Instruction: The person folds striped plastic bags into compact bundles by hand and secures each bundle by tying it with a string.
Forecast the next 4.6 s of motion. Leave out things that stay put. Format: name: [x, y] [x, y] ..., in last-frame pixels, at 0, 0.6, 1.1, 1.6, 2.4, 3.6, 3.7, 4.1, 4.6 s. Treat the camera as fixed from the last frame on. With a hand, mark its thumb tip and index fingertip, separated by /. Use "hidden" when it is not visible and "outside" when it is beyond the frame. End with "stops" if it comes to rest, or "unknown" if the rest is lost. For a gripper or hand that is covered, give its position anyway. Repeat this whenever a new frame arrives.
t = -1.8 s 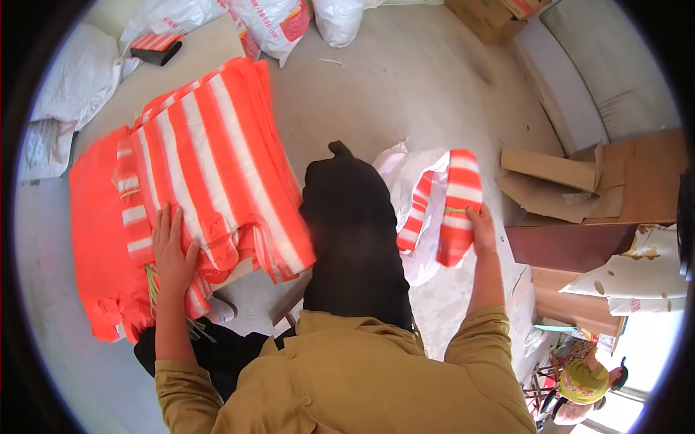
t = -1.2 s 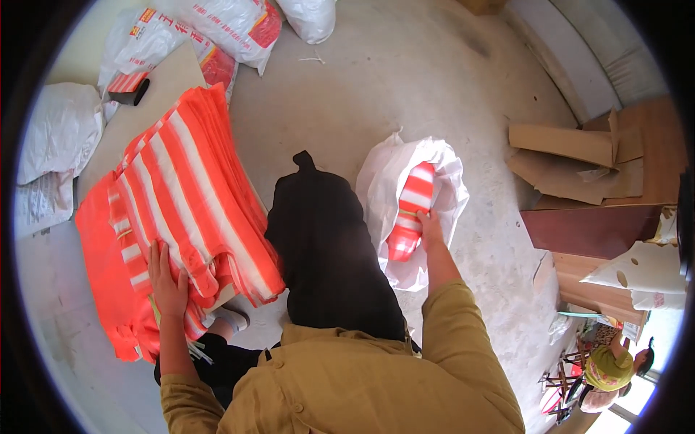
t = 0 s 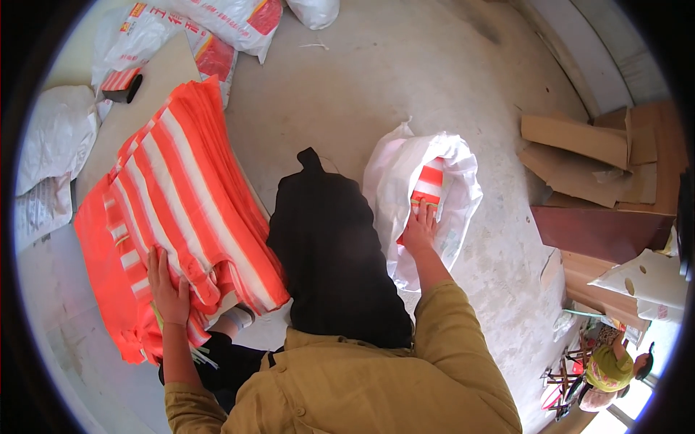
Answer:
batch of red-and-white striped plastic bags: [176, 208] [176, 208] [176, 208] [174, 208] [161, 215] [162, 222] [162, 221] [169, 210] [171, 207]
left hand: [179, 278]/[162, 252] [176, 275]/[160, 251] [171, 287]/[163, 268] [180, 283]/[172, 272] [147, 287]/[150, 271] [171, 317]/[175, 309] [169, 310]/[173, 299] [168, 280]/[164, 259] [190, 271]/[179, 248]
right hand: [405, 224]/[410, 202] [432, 142]/[440, 124] [202, 238]/[179, 229] [216, 261]/[201, 244] [180, 237]/[179, 235] [224, 272]/[213, 272] [225, 273]/[215, 275] [232, 271]/[221, 273] [222, 269]/[211, 271]

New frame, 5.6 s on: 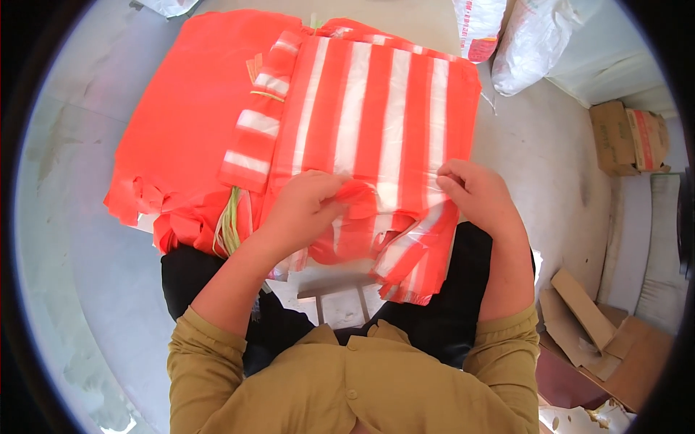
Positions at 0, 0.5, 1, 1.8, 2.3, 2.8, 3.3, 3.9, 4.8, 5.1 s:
batch of red-and-white striped plastic bags: [367, 132] [374, 133] [373, 131] [372, 128] [371, 125] stops
left hand: [341, 207]/[343, 192] [338, 201]/[344, 190] [339, 198]/[348, 187] [337, 222]/[338, 213] [337, 224]/[343, 213] [339, 225]/[343, 216] [342, 224]/[346, 218] [346, 218]/[351, 206] [351, 204]/[342, 200] [347, 214]/[352, 195]
right hand: [441, 183]/[439, 180] [461, 182]/[457, 165] [444, 260]/[421, 235] [416, 190]/[396, 174] [390, 171]/[388, 136] [366, 165]/[360, 124] [369, 172]/[365, 125] [360, 192]/[345, 155] [379, 220]/[370, 205] [379, 227]/[370, 200]

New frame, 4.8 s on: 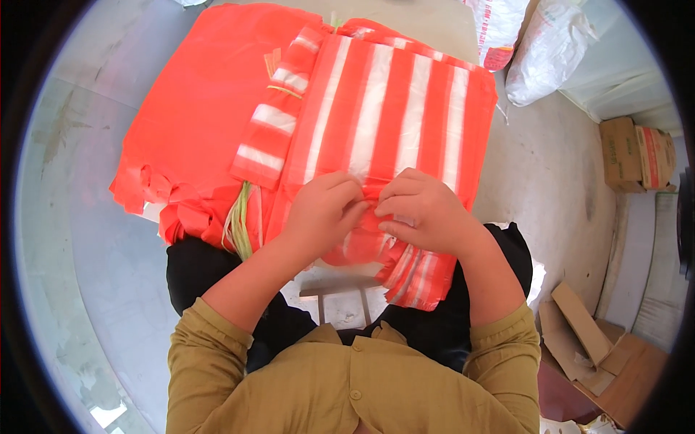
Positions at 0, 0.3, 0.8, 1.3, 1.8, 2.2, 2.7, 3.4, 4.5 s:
batch of red-and-white striped plastic bags: [389, 124] [388, 124] [388, 123] [391, 119] [383, 143] stops
left hand: [363, 207]/[355, 202] [358, 216]/[365, 198] [346, 209]/[364, 187] [313, 190]/[327, 173] [301, 185]/[295, 177] [306, 173]/[298, 171] [302, 167]/[293, 165] [294, 206]/[299, 173] [297, 138]/[292, 129]
right hand: [390, 224]/[382, 209] [389, 231]/[382, 204] [395, 221]/[381, 196] [400, 204]/[389, 189] [394, 194]/[390, 191] [420, 192]/[416, 176] [439, 200]/[436, 184] [445, 228]/[438, 201] [463, 159]/[465, 150]

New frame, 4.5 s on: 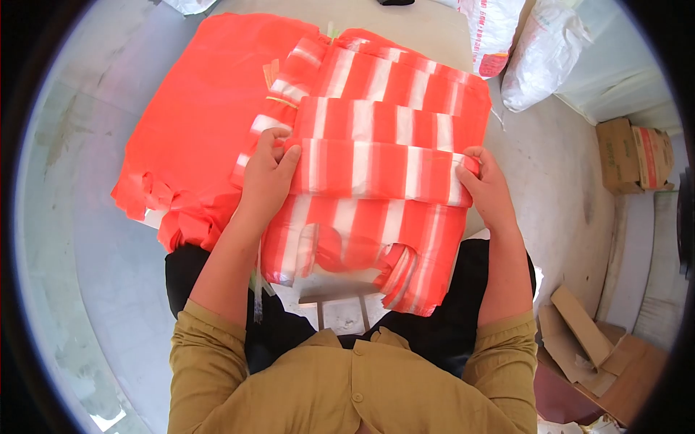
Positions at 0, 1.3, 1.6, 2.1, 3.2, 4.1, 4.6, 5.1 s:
batch of red-and-white striped plastic bags: [380, 154] [378, 160] [379, 161] [381, 161] [377, 186] [376, 177] [365, 186] [368, 176]
left hand: [296, 147]/[291, 139] [293, 166]/[295, 159] [293, 165]/[295, 159] [295, 169]/[297, 159] [297, 196]/[304, 183] [342, 203]/[357, 165] [335, 199]/[353, 171] [321, 182]/[335, 163]
right hand: [459, 166]/[460, 158] [451, 168]/[452, 156] [452, 157]/[453, 154] [526, 175]/[529, 161] [459, 205]/[445, 189] [401, 206]/[387, 168] [385, 217]/[366, 175] [443, 194]/[433, 166]

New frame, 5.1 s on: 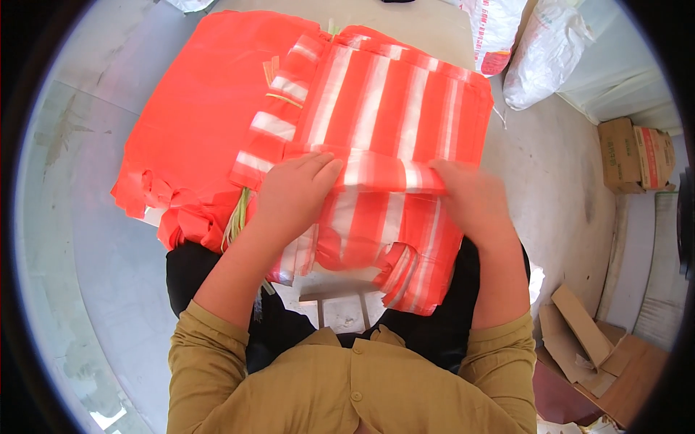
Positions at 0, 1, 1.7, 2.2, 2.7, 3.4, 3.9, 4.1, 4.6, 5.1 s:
batch of red-and-white striped plastic bags: [369, 174] [364, 165] [359, 157] [373, 159] [374, 162] [375, 169] [350, 191] [352, 193] [357, 176] [383, 161]
translucent white plastic string: [257, 306] [257, 306] [257, 306] [257, 306] [259, 258] [320, 218] [292, 186] [293, 186] [393, 179] [338, 168]
left hand: [322, 179]/[336, 160] [352, 227]/[345, 169] [362, 233]/[365, 195] [330, 224]/[334, 197] [265, 214]/[249, 216] [316, 196]/[317, 204] [338, 194]/[344, 182] [335, 193]/[345, 184] [292, 171]/[308, 173] [294, 161]/[311, 163]
right hand: [444, 192]/[435, 164] [376, 181]/[379, 173] [367, 186]/[360, 161] [380, 183]/[370, 164] [380, 183]/[372, 163] [383, 178]/[378, 151] [363, 202]/[352, 177] [364, 199]/[354, 177] [400, 182]/[395, 173] [438, 156]/[439, 157]

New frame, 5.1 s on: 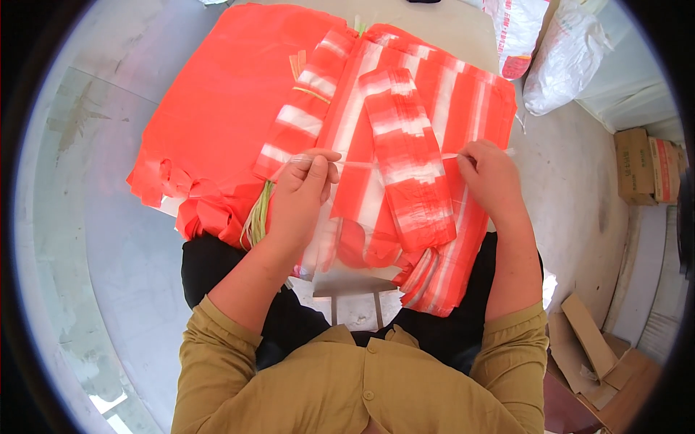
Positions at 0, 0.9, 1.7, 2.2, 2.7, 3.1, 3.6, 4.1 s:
batch of red-and-white striped plastic bags: [408, 161] [378, 172] [383, 192] [378, 195] [378, 202] [379, 195] [377, 192] [381, 189]
translucent white plastic string: [367, 165] [432, 161] [395, 185] [376, 163] [385, 173] [387, 184] stops
left hand: [320, 155]/[338, 159] [337, 151]/[343, 150] [377, 182]/[390, 173] [377, 184]/[370, 183] [384, 189]/[372, 194] [374, 182]/[369, 183] [349, 158]/[334, 168] [344, 145]/[352, 159]
right hand: [462, 158]/[463, 159] [478, 152]/[477, 148] [410, 168]/[418, 145] [395, 186]/[382, 173] [383, 201]/[386, 193] [400, 184]/[402, 181] [426, 194]/[430, 190] [420, 184]/[420, 198]

